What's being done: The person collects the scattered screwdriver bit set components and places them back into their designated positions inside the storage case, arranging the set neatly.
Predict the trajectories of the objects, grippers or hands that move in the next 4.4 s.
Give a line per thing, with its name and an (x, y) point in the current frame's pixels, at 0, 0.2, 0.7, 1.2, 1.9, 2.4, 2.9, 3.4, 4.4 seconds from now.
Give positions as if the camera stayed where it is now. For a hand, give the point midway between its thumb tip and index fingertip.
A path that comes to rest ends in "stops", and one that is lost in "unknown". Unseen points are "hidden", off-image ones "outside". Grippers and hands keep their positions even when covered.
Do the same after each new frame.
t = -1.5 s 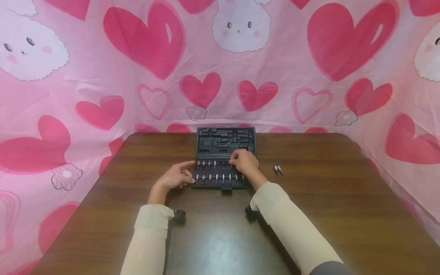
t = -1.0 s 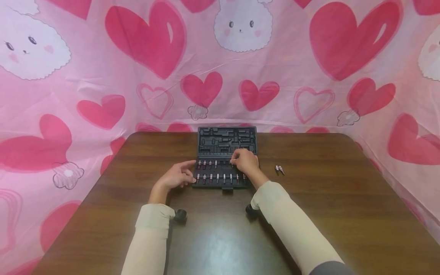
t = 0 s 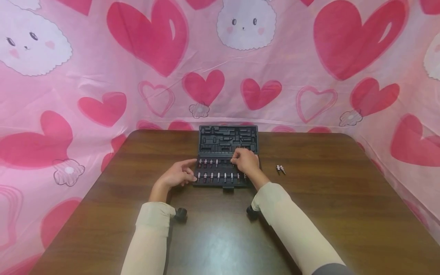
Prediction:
right hand: (233, 161) (232, 161) (233, 161) (233, 161) (242, 159) (253, 163) (266, 165) (282, 168) (285, 170)

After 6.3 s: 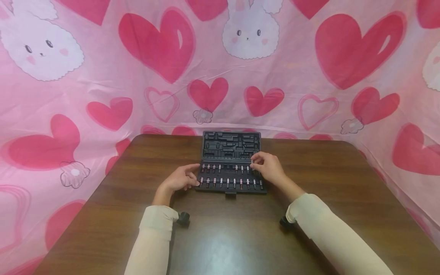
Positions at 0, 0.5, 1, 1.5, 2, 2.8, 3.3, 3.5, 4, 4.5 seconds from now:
silver socket screwdriver bit: (252, 163) (242, 164) (235, 165) (231, 166) stops
right hand: (251, 164) (242, 165) (234, 166) (231, 165) (231, 166) (232, 167) (232, 167) (232, 166) (231, 167) (241, 167)

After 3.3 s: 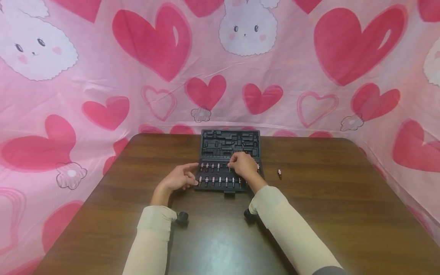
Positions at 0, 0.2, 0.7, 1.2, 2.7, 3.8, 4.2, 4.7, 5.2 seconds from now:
silver socket screwdriver bit: (280, 173) (280, 173) (280, 173) (280, 173) (280, 173) (281, 172) (276, 170) (266, 165) (257, 164)
right hand: (230, 166) (230, 165) (230, 166) (240, 166) (276, 173) (281, 175) (278, 172) (268, 167) (258, 166)

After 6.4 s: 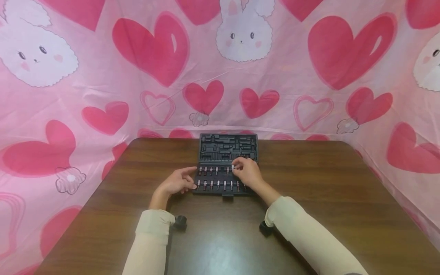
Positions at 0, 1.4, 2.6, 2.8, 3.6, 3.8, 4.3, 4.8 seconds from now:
silver socket screwdriver bit: (233, 167) (222, 168) stops
right hand: (233, 169) (221, 169) stops

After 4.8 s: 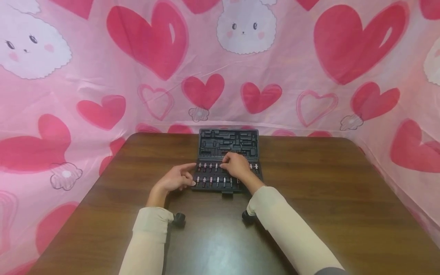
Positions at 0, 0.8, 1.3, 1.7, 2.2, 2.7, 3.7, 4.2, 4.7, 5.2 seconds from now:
black hinged bit storage case: (228, 160) (228, 160) (228, 160) (228, 160) (228, 161) (229, 160) (228, 162) (229, 165) (228, 170) (228, 175)
left hand: (194, 175) (191, 166) (192, 158) (194, 153) (198, 147) (198, 146) (195, 138) (193, 143) (192, 149) (193, 158)
right hand: (222, 165) (241, 161) (257, 152) (259, 149) (259, 146) (259, 144) (261, 140) (263, 145) (265, 151) (262, 157)

